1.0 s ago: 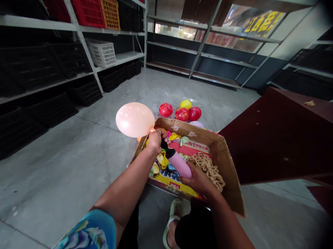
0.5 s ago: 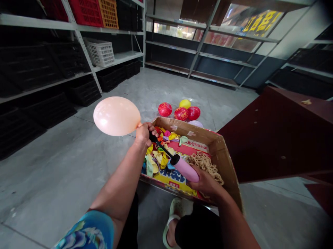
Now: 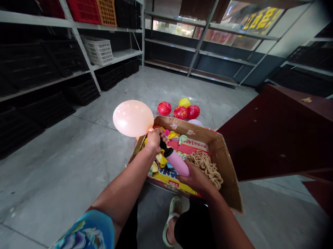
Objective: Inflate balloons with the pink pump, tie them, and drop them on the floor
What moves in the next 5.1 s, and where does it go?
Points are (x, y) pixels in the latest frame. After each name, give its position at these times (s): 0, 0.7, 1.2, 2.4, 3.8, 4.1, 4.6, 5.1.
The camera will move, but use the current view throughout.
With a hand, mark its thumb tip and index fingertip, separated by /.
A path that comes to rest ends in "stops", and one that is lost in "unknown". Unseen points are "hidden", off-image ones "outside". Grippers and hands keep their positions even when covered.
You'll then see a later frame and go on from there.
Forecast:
peach balloon: (133, 118) (121, 114) (122, 110) (112, 114) (136, 115) (118, 110) (127, 117) (122, 111)
pink hand pump: (176, 162) (181, 168) (179, 164) (185, 169) (177, 164) (182, 167) (179, 166) (182, 168)
left hand: (163, 133)/(159, 132) (154, 128)/(150, 127) (156, 129)/(152, 128) (150, 125)/(146, 125) (164, 134)/(161, 133) (155, 129)/(151, 127) (158, 132)/(155, 131) (155, 129)/(151, 129)
right hand: (180, 176)/(179, 167) (186, 182)/(183, 172) (184, 179)/(182, 170) (190, 184)/(187, 175) (180, 178)/(179, 169) (187, 183)/(183, 172) (184, 181)/(179, 169) (187, 184)/(183, 174)

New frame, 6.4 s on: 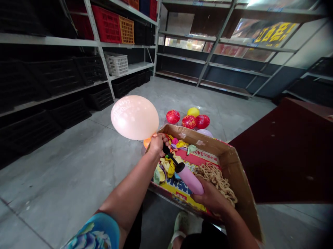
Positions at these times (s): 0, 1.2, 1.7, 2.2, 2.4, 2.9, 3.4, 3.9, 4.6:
peach balloon: (135, 118) (146, 119) (127, 119) (144, 114) (126, 115) (147, 119) (123, 120) (149, 117) (153, 116)
pink hand pump: (189, 178) (184, 174) (192, 182) (188, 177) (194, 183) (185, 174) (194, 184) (184, 173) (185, 176)
left hand: (166, 139)/(163, 137) (171, 142)/(168, 140) (162, 137)/(159, 136) (168, 140)/(165, 138) (161, 136)/(158, 134) (172, 143)/(169, 142) (161, 135)/(158, 134) (172, 143)/(168, 142) (175, 146)/(172, 145)
right hand: (194, 195)/(190, 185) (188, 191)/(184, 179) (198, 199)/(194, 189) (192, 195)/(187, 183) (200, 202)/(194, 189) (187, 190)/(185, 177) (200, 203)/(193, 190) (185, 190)/(184, 174) (178, 170)/(176, 164)

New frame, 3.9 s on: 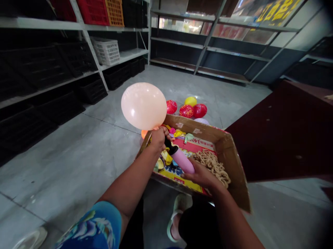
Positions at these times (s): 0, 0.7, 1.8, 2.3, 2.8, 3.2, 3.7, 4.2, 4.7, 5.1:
peach balloon: (144, 107) (147, 105) (213, 118) (232, 122) (235, 129) (197, 111) (186, 109) (175, 113) (190, 127) (187, 119)
pink hand pump: (182, 160) (182, 162) (186, 175) stops
piece of beige string: hidden hidden hidden hidden hidden hidden hidden (208, 144) (181, 145) (185, 143)
left hand: (168, 132)/(165, 131) (172, 134)/(169, 134) (186, 156)/(189, 154) (193, 155)/(192, 158) (198, 143)/(194, 150) (184, 134)/(181, 137) (176, 127)/(176, 129) (180, 132)/(181, 134) (180, 135)/(179, 137) (185, 138)/(183, 140)
right hand: (182, 175)/(181, 161) (175, 157)/(173, 152) (182, 153)/(178, 145) (190, 145)/(184, 143) (196, 138)/(186, 140) (205, 154)/(204, 151) (218, 171)/(218, 172) (214, 139)/(213, 139) (187, 147)/(186, 146) (186, 147)/(182, 146)

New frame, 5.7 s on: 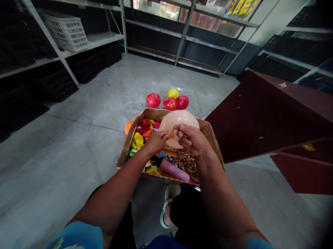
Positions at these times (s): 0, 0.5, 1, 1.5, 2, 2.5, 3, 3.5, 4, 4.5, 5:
peach balloon: (180, 126) (184, 121) (172, 106) (208, 123) (168, 127) (169, 127) (169, 127) (166, 125) (169, 120) (169, 117) (168, 121)
piece of beige string: (172, 131) (162, 133) (166, 135) (166, 136) (166, 138) (167, 137) (167, 138) (170, 142) stops
left hand: (169, 136)/(168, 142) (164, 134)/(160, 134) (170, 138)/(168, 137) (168, 138)/(165, 137) (164, 135)/(165, 141) (164, 136)/(165, 142) (165, 137)/(166, 142) (168, 138)/(169, 142) (167, 137)/(168, 142) (168, 138)/(168, 144) (171, 138)/(171, 144)
right hand: (178, 126)/(176, 129) (168, 139)/(164, 147) (168, 136)/(169, 136) (166, 138)/(166, 137) (167, 140)/(168, 145) (173, 141)/(167, 141) (168, 139)/(167, 138) (172, 138)/(173, 141) (173, 139)/(170, 142) (173, 142)/(172, 141) (172, 139)/(173, 138)

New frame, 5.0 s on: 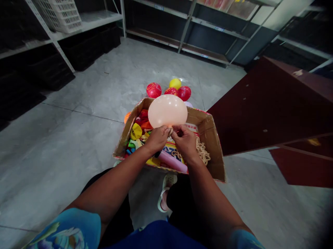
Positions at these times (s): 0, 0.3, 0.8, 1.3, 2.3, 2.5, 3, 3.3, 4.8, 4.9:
peach balloon: (168, 111) (168, 110) (175, 113) (168, 111) (162, 111) (161, 110) (160, 110) (159, 113) (195, 87) (196, 87)
piece of beige string: (171, 131) (171, 131) (169, 132) (168, 131) (178, 130) (179, 130) (180, 130) (181, 131) (191, 105) (191, 104)
left hand: (170, 129)/(170, 136) (170, 129)/(169, 136) (167, 129)/(168, 135) (168, 130)/(169, 135) (174, 134)/(171, 140) (176, 135)/(173, 141) (180, 136)/(178, 140) (181, 139)/(177, 142) (134, 108)/(135, 106) (133, 107)/(134, 105)
right hand: (171, 131)/(172, 130) (175, 132)/(172, 132) (173, 132)/(171, 131) (170, 132)/(171, 131) (178, 127)/(179, 130) (181, 126)/(181, 129) stops

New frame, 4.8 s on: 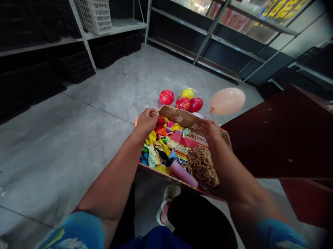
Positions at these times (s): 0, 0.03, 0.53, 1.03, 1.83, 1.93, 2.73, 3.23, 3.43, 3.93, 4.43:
peach balloon: (224, 104) (225, 104) (251, 184) stops
pink hand pump: (182, 173) (182, 173) (182, 173) (182, 173) (179, 170) (181, 167) (181, 159) (179, 155) (178, 154) (176, 152) (188, 161)
orange balloon: (162, 131) (162, 131) (162, 131) (177, 131) (168, 129) (166, 127) (156, 122) (158, 123) (154, 120) (152, 117) (133, 102)
left hand: (158, 114)/(158, 112) (158, 113)/(157, 111) (159, 115)/(158, 112) (176, 127)/(184, 141) (172, 119)/(172, 117) (170, 117)/(170, 115) (159, 113)/(159, 110) (166, 111)/(168, 116) (171, 114)/(172, 119) (167, 116)/(169, 114) (154, 114)/(150, 110)

